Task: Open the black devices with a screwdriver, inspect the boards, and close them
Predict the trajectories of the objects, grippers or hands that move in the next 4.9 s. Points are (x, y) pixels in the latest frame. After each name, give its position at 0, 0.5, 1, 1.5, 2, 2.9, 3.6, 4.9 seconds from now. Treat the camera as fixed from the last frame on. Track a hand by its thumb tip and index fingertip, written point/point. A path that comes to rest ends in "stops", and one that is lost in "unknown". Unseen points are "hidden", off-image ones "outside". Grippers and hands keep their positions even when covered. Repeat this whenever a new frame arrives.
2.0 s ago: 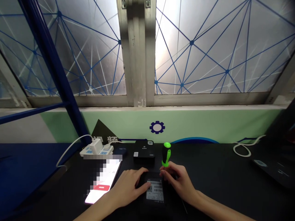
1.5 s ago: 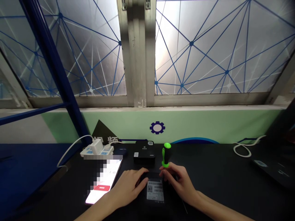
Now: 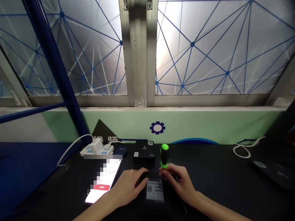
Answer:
green and black screwdriver: (164, 163) (165, 162) (164, 162) (165, 162) (164, 162) (164, 164) (165, 162) (174, 159)
left hand: (148, 178)/(149, 174) (148, 178)/(149, 173) (148, 178)/(149, 173) (148, 178)/(149, 173) (148, 178)/(149, 173) (148, 178)/(149, 173) (148, 178)/(149, 173) (144, 182)/(141, 179)

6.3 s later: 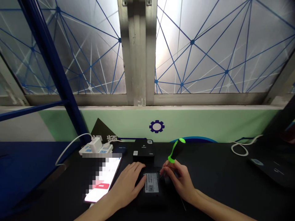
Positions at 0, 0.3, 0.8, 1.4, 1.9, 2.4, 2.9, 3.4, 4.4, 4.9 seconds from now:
green and black screwdriver: (173, 157) (173, 159) (168, 157) (167, 155) (164, 157) (166, 155) (166, 156) (164, 158) stops
right hand: (165, 167)/(164, 169) (165, 167)/(163, 169) (163, 165)/(161, 168) (163, 164)/(159, 166) (162, 167)/(159, 167) stops

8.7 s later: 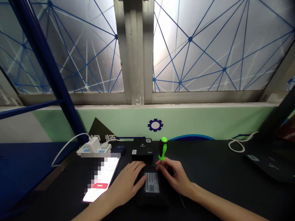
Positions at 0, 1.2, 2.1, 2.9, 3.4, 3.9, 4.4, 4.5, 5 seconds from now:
green and black screwdriver: (162, 155) (161, 156) (165, 157) (167, 154) (170, 153) (170, 153) (167, 153) (166, 154) (164, 158)
left hand: (146, 176)/(148, 165) (146, 176)/(148, 166) (146, 176)/(148, 167) (140, 176)/(132, 184) (141, 176)/(141, 176) (144, 177)/(149, 164) stops

